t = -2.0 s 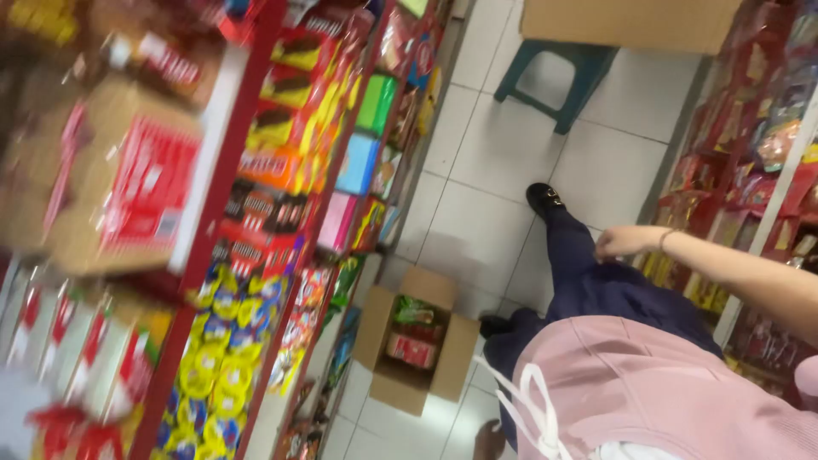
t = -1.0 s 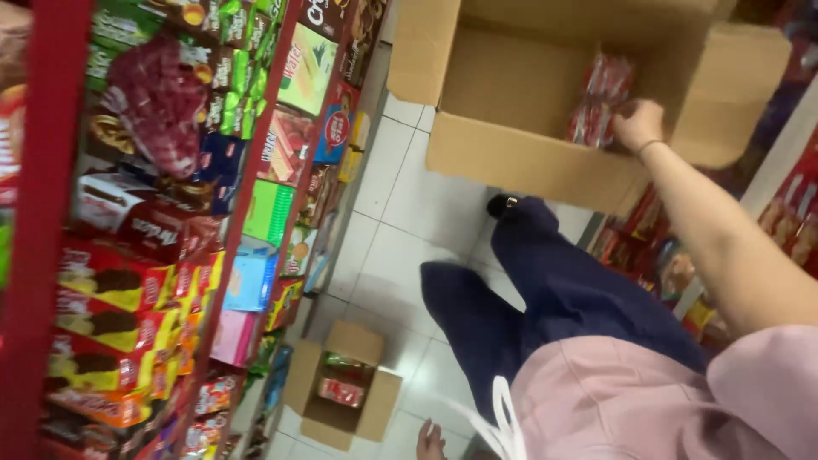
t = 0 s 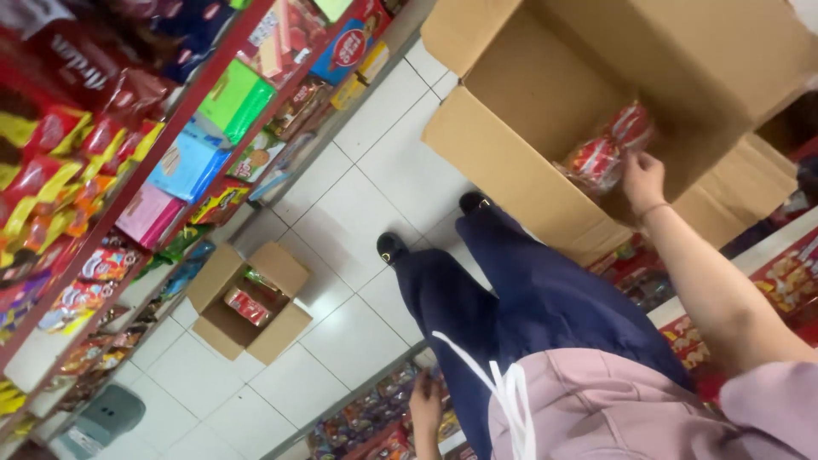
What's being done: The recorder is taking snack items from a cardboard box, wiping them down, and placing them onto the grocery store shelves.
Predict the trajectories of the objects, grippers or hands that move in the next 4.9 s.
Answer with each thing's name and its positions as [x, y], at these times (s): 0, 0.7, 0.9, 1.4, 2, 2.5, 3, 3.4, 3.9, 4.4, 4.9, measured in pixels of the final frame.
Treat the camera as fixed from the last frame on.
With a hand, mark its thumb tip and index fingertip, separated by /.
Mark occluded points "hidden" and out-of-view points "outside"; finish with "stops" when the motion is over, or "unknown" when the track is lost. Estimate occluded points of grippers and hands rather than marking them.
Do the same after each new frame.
clear bag of red snack packets: [608, 148] [334, 411] outside outside outside outside outside outside outside outside outside
left hand: [435, 378]/[426, 366] [373, 386]/[327, 346] outside/[264, 415] outside outside outside outside outside outside outside outside
right hand: [625, 153]/[617, 160] [398, 392]/[384, 387] [310, 449]/[301, 426] [234, 428]/[235, 397] outside outside outside outside outside outside outside

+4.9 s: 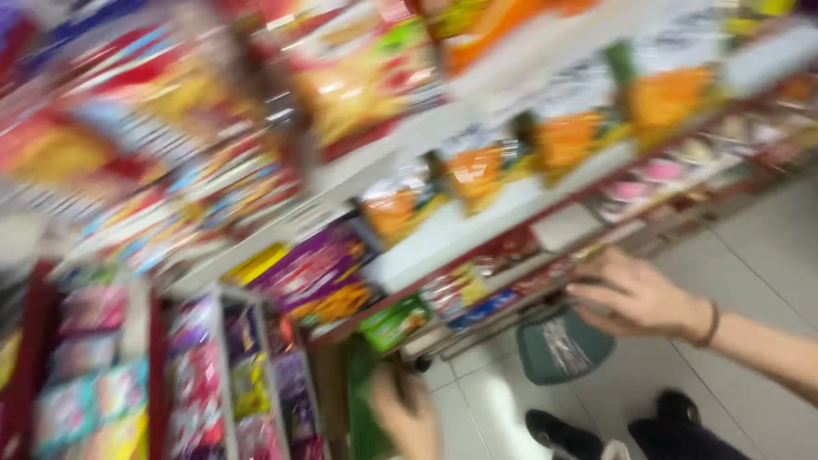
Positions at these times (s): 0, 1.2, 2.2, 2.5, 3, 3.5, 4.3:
left hand: [416, 392]/[388, 381] [421, 407]/[427, 386] [726, 441]/[721, 424] outside outside outside outside
right hand: [577, 308]/[567, 284] outside outside outside unknown

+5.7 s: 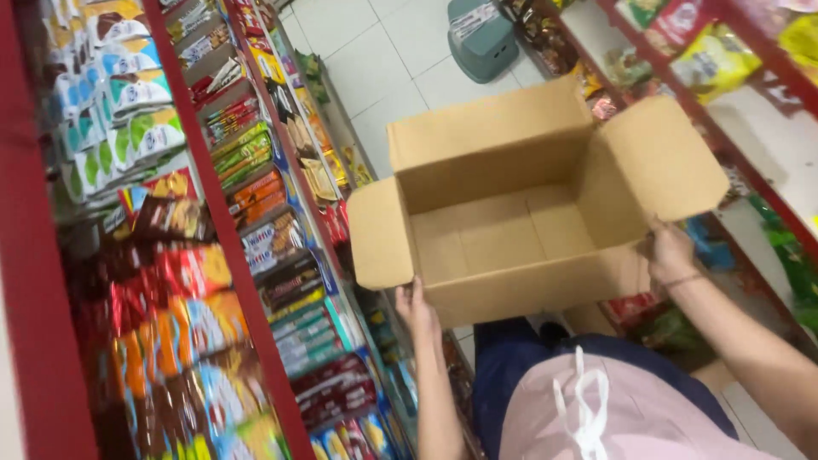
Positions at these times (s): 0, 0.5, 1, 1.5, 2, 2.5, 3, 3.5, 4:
large cardboard box: [524, 211] [518, 185] [524, 174] [472, 177] [460, 164] [423, 142] [528, 77] stops
left hand: [415, 278]/[411, 273] [410, 211]/[406, 207] [413, 172]/[410, 174] [386, 177]/[395, 181] [402, 166]/[412, 169] [379, 164]/[387, 166] [398, 157]/[394, 147] [470, 174]/[475, 172] [497, 192]/[506, 192]
right hand: [651, 216]/[646, 215] [635, 161]/[631, 165] [632, 164]/[627, 169] [611, 164]/[611, 165] [647, 274]/[654, 270] [626, 304]/[628, 298] [576, 360]/[582, 350] [423, 352]/[431, 352] [424, 309]/[433, 313]

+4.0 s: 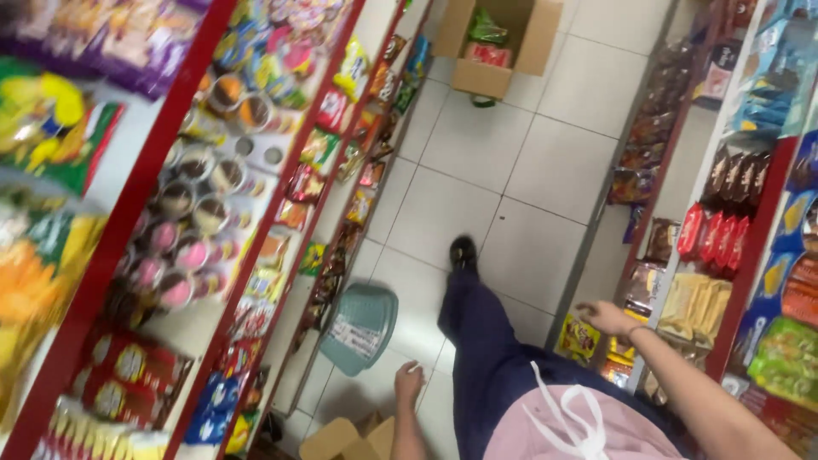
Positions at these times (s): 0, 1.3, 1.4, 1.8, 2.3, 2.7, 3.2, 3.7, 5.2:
small cardboard box of biscuits: [493, 36] [493, 36] [493, 36] [493, 36] [493, 36] [514, 21] outside outside outside
left hand: [421, 365]/[418, 358] [503, 123]/[497, 128] [506, 110]/[500, 114] [544, 31]/[537, 36] [516, 24]/[509, 39] [495, 45]/[491, 61] outside outside outside
right hand: [581, 320]/[578, 308] outside outside outside outside outside outside outside outside

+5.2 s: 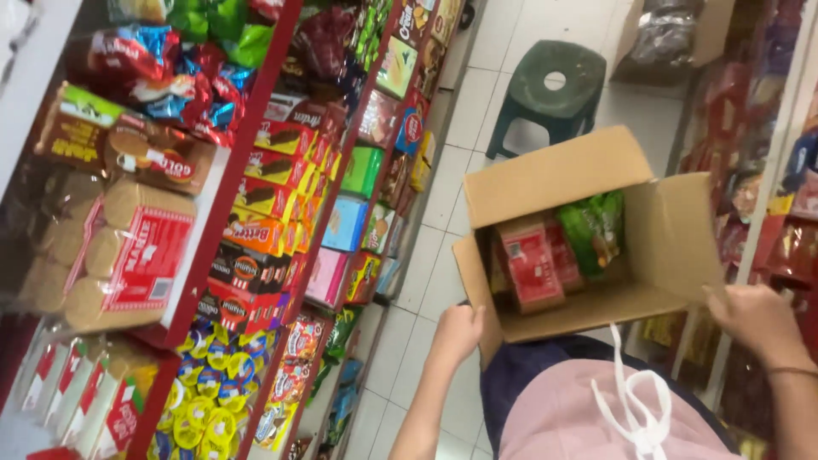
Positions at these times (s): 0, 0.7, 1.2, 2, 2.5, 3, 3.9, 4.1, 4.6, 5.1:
small cardboard box of biscuits: [575, 249] [589, 142] [569, 99] [570, 50] [550, 60] [536, 84] [507, 162] [507, 189] [482, 278] [470, 283]
left hand: [483, 308]/[471, 325] [497, 178]/[487, 200] [510, 169]/[513, 194] [551, 127]/[555, 146] [532, 117]/[537, 133] [522, 146]/[530, 160] [510, 237]/[520, 245] [513, 261]/[523, 271] [499, 356]/[513, 365] [494, 372]/[502, 376]
right hand: [708, 294]/[726, 303] [746, 155]/[730, 164] [717, 49]/[709, 67] outside outside [587, 1]/[591, 1] [539, 79]/[551, 71] [530, 105]/[544, 95] [495, 196]/[512, 182] [488, 192]/[506, 180]

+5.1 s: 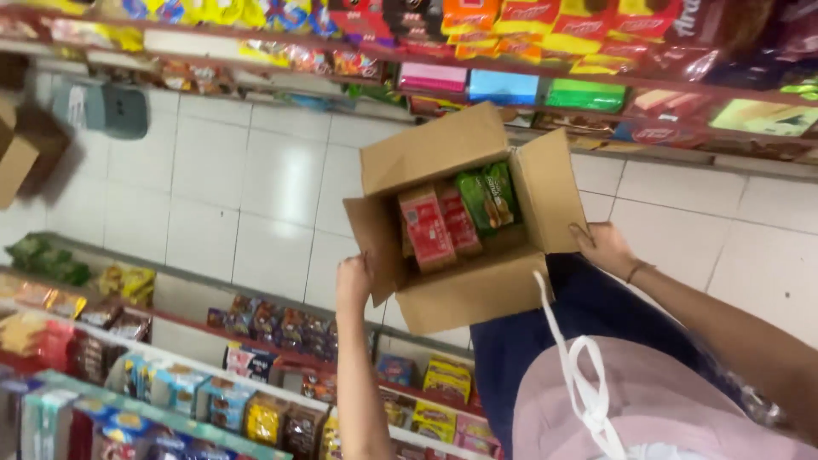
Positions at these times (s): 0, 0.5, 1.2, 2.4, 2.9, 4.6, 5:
small cardboard box of biscuits: [458, 220] [462, 203] [496, 226] stops
Marie biscuit pack with red label: [427, 229] [427, 229] [457, 200] outside outside outside outside
left hand: [368, 254]/[366, 260] [360, 228]/[357, 234] [487, 219]/[440, 198] outside outside unknown
right hand: [572, 227]/[588, 244] [572, 243]/[585, 260] [643, 353]/[643, 377] outside outside outside outside

